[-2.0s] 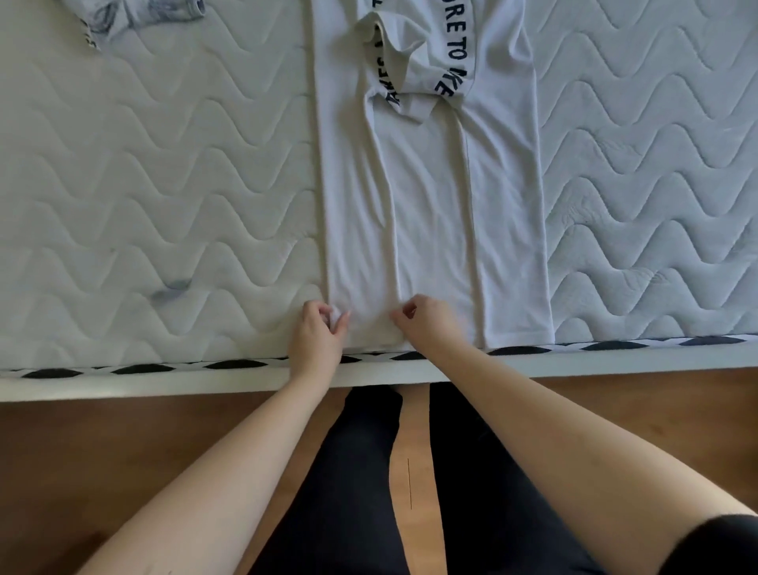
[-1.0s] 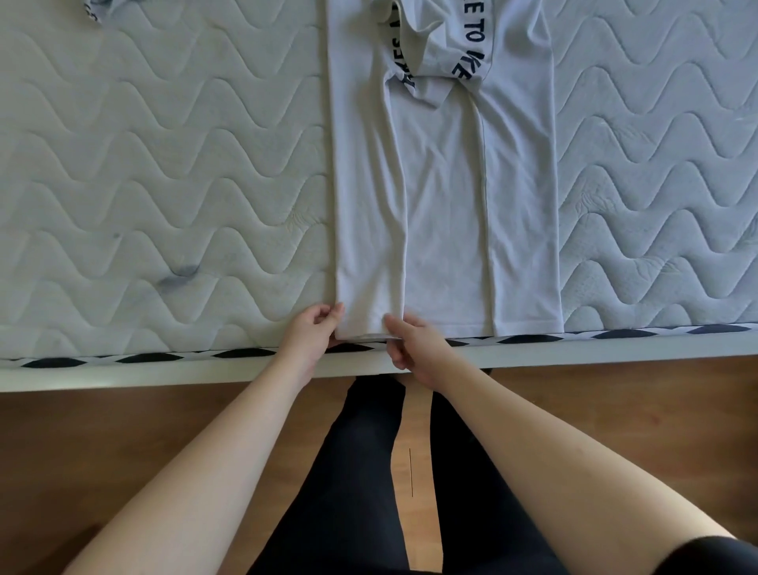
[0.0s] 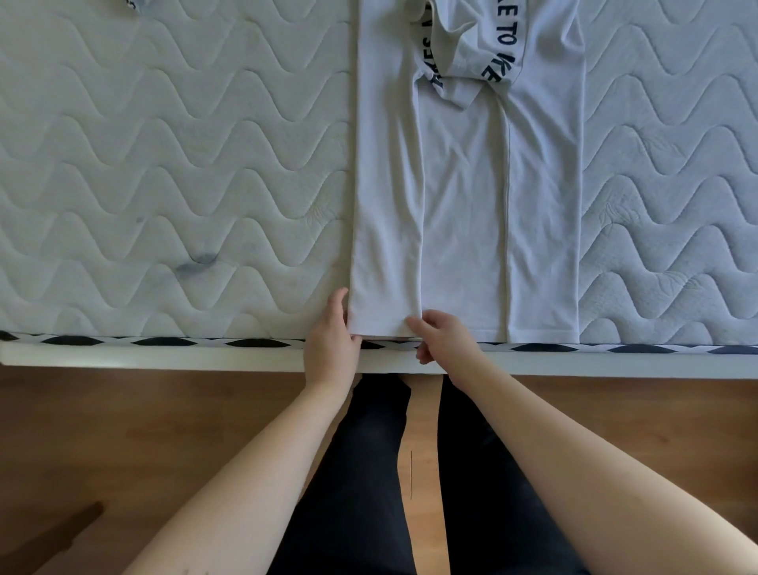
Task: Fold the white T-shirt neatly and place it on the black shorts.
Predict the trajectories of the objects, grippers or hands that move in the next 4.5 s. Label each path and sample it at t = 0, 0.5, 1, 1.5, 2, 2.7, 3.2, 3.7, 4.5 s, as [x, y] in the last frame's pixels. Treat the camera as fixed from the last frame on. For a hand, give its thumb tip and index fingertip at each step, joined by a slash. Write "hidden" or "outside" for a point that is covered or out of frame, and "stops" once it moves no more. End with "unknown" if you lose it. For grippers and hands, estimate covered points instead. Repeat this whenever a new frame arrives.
white T-shirt with black lettering: [468, 124] [468, 124] [468, 120] [468, 120] [468, 120] [455, 139] [459, 127] stops
left hand: [352, 329]/[340, 289] [344, 339]/[350, 324] [368, 308]/[362, 316] [418, 197]/[409, 154] [475, 36]/[468, 17] outside outside outside outside
right hand: [410, 318]/[405, 329] [409, 320]/[414, 341] [438, 293]/[450, 313] [472, 198]/[469, 204] [540, 74]/[536, 66] [555, 58]/[568, 49] [581, 30]/[577, 43] [583, 34]/[586, 36] outside

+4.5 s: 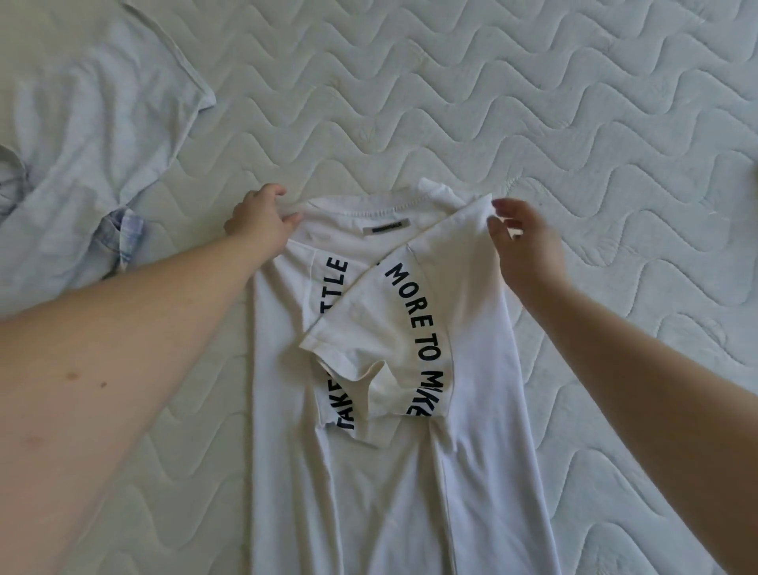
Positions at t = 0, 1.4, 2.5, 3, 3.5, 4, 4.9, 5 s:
white T-shirt with black lettering: [388, 433] [391, 425] [397, 423] [397, 423] [399, 423] [401, 429] [404, 443] [406, 444]
left hand: [298, 215]/[280, 193] [312, 191]/[303, 185] [258, 232]/[261, 227] [271, 230]/[256, 226] [270, 227]/[252, 210] [264, 269]/[262, 285] [286, 473]/[263, 494] [288, 510]/[268, 531]
right hand: [492, 217]/[490, 204] [435, 176]/[439, 185] [329, 253]/[339, 252] [344, 273]/[357, 256] [362, 256]/[378, 257] [338, 334]/[338, 327] [312, 467]/[336, 478] [333, 478]/[343, 495]

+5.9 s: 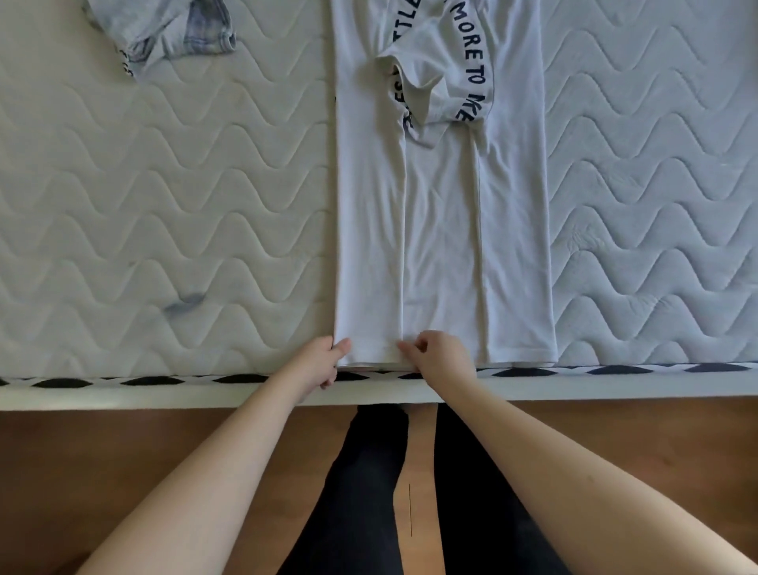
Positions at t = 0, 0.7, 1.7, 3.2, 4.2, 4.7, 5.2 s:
white T-shirt with black lettering: [442, 160] [444, 167] [451, 178] [448, 173] [474, 281] [507, 362] [468, 241]
left hand: [346, 339]/[345, 352] [358, 343]/[348, 340] [366, 369]/[365, 344] [369, 360]/[385, 343] [349, 465]/[398, 447] [362, 524]/[426, 496] [339, 322]/[411, 311]
right hand: [401, 339]/[416, 359] [529, 340]/[548, 342] [504, 357]/[516, 339] [515, 358]/[504, 345] [614, 463]/[569, 447] [757, 528]/[708, 522] [668, 333]/[582, 313]

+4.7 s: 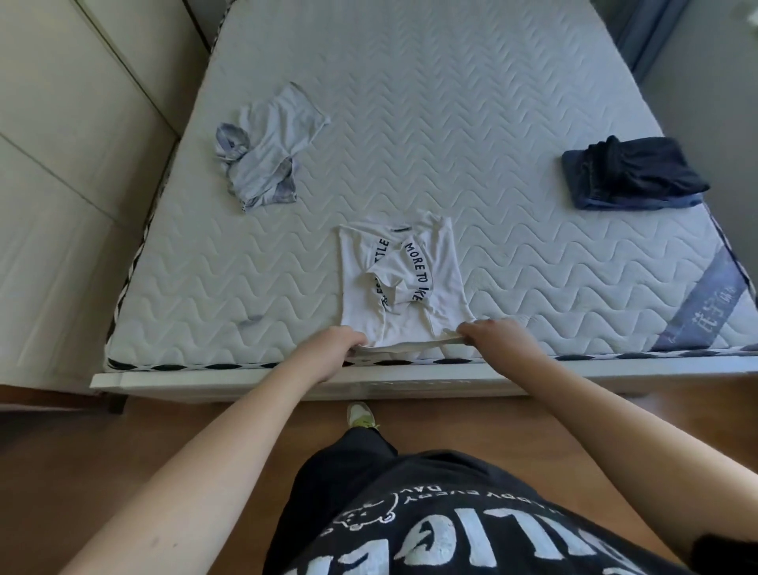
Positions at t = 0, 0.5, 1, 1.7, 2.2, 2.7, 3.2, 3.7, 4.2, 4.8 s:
white T-shirt with black lettering: [400, 294] [390, 258] [398, 248] [402, 268] [403, 275] [401, 261] [403, 145] [403, 225] stops
left hand: [338, 345]/[366, 343] [335, 281]/[364, 278] [351, 230]/[368, 232] [361, 219]/[365, 218] [362, 221]/[361, 219] [363, 217]/[361, 216] [357, 120]/[352, 123] [360, 253]/[367, 251] [357, 271]/[357, 261] [350, 262]/[346, 264]
right hand: [485, 336]/[471, 339] [455, 277]/[430, 277] [438, 217]/[434, 220] [426, 212]/[428, 213] [421, 225]/[430, 217] [427, 214]/[430, 208] [450, 120]/[441, 120] [449, 265]/[438, 250] [455, 279]/[459, 266] [456, 261]/[460, 266]

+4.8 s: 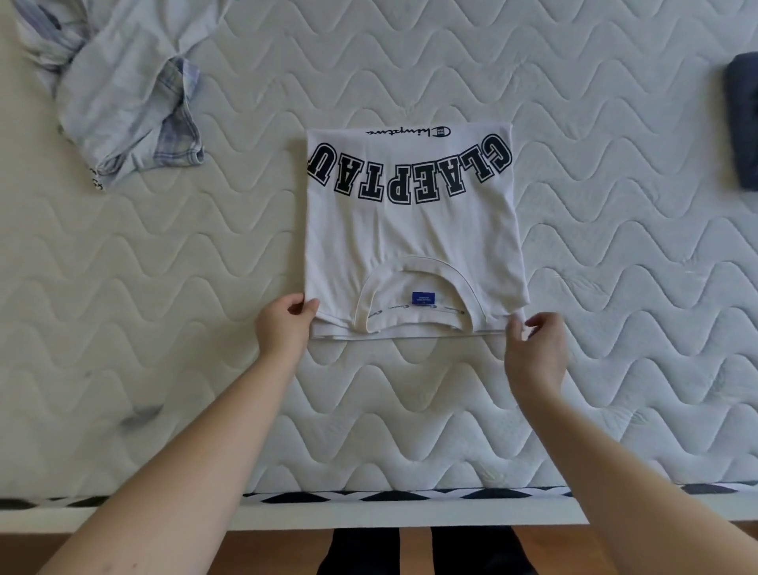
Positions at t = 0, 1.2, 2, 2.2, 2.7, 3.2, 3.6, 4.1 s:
left hand: [314, 300]/[307, 299] [326, 305]/[340, 304] [306, 289]/[306, 294] [328, 269]/[323, 284] [321, 299]/[310, 302] [304, 308]/[307, 311] [316, 310]/[310, 317] [319, 311]/[307, 303]
right hand: [518, 314]/[524, 324] [375, 311]/[377, 306] [363, 330]/[363, 326] [365, 329]/[365, 327] [391, 341]/[379, 323] [514, 292]/[516, 307] [524, 288]/[519, 304] [505, 296]/[517, 305]

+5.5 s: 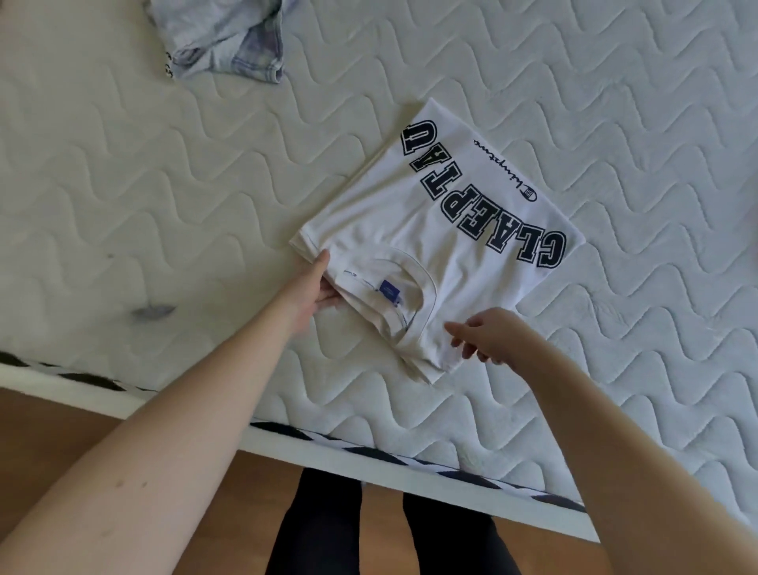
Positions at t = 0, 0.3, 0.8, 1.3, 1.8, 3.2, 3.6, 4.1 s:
left hand: [330, 251]/[343, 262] [329, 267]/[340, 271] [353, 293]/[370, 301] [438, 359]/[422, 341] [448, 362]/[442, 375] unknown
right hand: [445, 322]/[454, 344] [353, 240]/[342, 233] [316, 241]/[303, 221] [311, 242]/[309, 224] [314, 228]/[315, 212] unknown

